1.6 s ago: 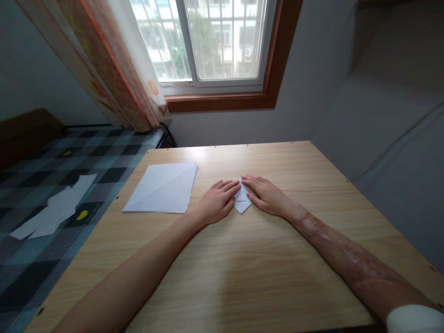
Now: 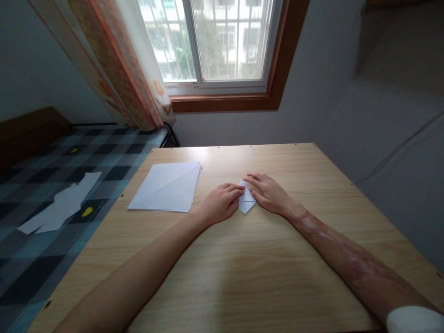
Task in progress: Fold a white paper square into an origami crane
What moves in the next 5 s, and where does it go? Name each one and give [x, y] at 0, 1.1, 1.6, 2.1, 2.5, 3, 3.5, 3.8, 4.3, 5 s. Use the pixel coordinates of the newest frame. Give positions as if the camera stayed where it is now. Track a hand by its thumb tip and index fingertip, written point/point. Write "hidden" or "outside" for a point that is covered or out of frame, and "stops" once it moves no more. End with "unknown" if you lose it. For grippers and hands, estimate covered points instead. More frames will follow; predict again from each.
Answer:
left hand: [239, 200]/[247, 195] [240, 198]/[247, 193] [245, 199]/[248, 195] [241, 201]/[249, 192] [247, 216]/[250, 189] [244, 205]/[248, 187] [244, 205]/[245, 191] [249, 211]/[249, 205] [246, 213]/[246, 212] [245, 205]/[241, 199]
right hand: [251, 190]/[242, 180] [248, 195]/[243, 180] [247, 198]/[242, 180] [252, 196]/[244, 181] [253, 197]/[245, 182] [252, 199]/[245, 196] [253, 199]/[239, 189] [254, 197]/[243, 189] [257, 200]/[242, 185] [257, 194]/[249, 185]

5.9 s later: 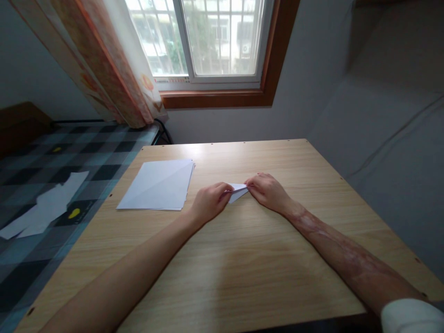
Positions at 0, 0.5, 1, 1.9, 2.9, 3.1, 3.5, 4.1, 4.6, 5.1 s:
left hand: [229, 193]/[233, 193] [231, 196]/[235, 196] [236, 198]/[237, 198] [235, 198]/[237, 201] [238, 201]/[233, 192] [239, 200]/[234, 194] [239, 200]/[234, 193] [233, 198]/[236, 194] [234, 198]/[239, 190] [237, 198]/[236, 196]
right hand: [250, 187]/[246, 189] [251, 189]/[247, 190] [246, 194]/[244, 196] [246, 195]/[245, 197] [247, 195]/[246, 198] [247, 195]/[246, 198] [247, 195]/[246, 198] [253, 189]/[251, 191] [253, 190]/[250, 190] [247, 200]/[243, 194]

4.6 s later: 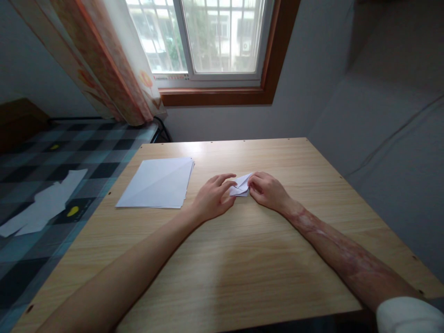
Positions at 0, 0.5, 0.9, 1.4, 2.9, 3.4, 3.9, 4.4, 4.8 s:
left hand: [233, 196]/[238, 189] [236, 196]/[235, 195] [238, 201]/[238, 195] [238, 202]/[238, 195] [234, 194]/[234, 194] [236, 195]/[232, 199] [234, 191]/[231, 196] [232, 191]/[239, 191] [235, 193]/[238, 193]
right hand: [252, 188]/[249, 189] [246, 198]/[242, 193] [250, 195]/[245, 194] [251, 193]/[245, 193] [247, 192]/[241, 187] [244, 194]/[245, 193] [245, 190]/[246, 193] stops

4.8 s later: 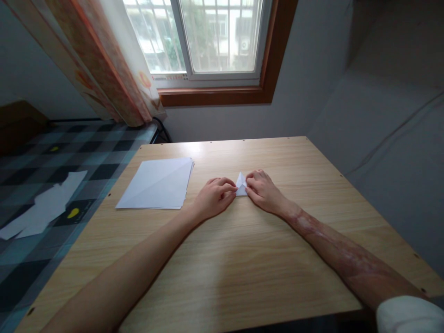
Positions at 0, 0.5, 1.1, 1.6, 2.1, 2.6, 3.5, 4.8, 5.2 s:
left hand: [235, 193]/[239, 193] [235, 193]/[237, 194] [236, 193]/[239, 197] [237, 195]/[242, 191] [237, 195]/[244, 192] [236, 197]/[244, 194] [239, 204]/[248, 200] [229, 192]/[232, 187] [222, 187]/[226, 188]
right hand: [246, 188]/[248, 192] [253, 190]/[247, 188] [247, 188]/[249, 191] [254, 190]/[250, 184] [250, 189]/[245, 183] [253, 192]/[244, 179] [254, 195]/[243, 180] [247, 192]/[243, 191] [249, 192]/[244, 195]

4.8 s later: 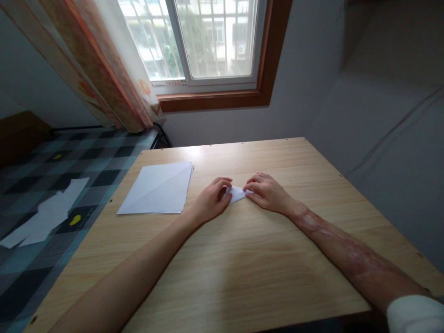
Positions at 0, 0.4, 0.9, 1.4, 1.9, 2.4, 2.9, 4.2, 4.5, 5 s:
left hand: [230, 195]/[233, 190] [222, 190]/[226, 191] [229, 192]/[226, 194] [237, 202]/[236, 191] [238, 203]/[236, 195] [239, 204]/[235, 201] [234, 198]/[236, 201] [237, 201]/[232, 203] [237, 202]/[234, 202] [232, 196]/[231, 200]

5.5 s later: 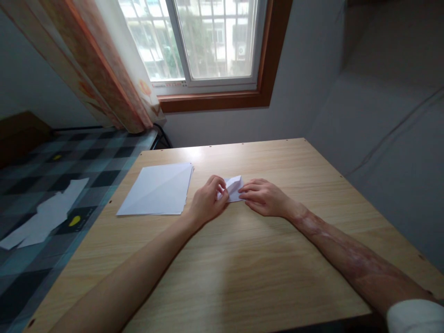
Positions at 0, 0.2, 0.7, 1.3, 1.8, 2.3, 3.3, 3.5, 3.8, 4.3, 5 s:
left hand: [225, 192]/[225, 191] [231, 197]/[228, 190] [228, 190]/[226, 192] [222, 186]/[220, 187] [221, 186]/[219, 187] [217, 182]/[217, 183] [220, 175]/[219, 173] [222, 176]/[217, 177] [221, 177]/[215, 178] [223, 181]/[217, 180] [219, 180]/[217, 179]
right hand: [247, 202]/[239, 202] [247, 203]/[241, 203] [247, 206]/[236, 201] [242, 212]/[235, 202] [242, 215]/[229, 201] [240, 213]/[231, 202] [242, 215]/[230, 202] stops

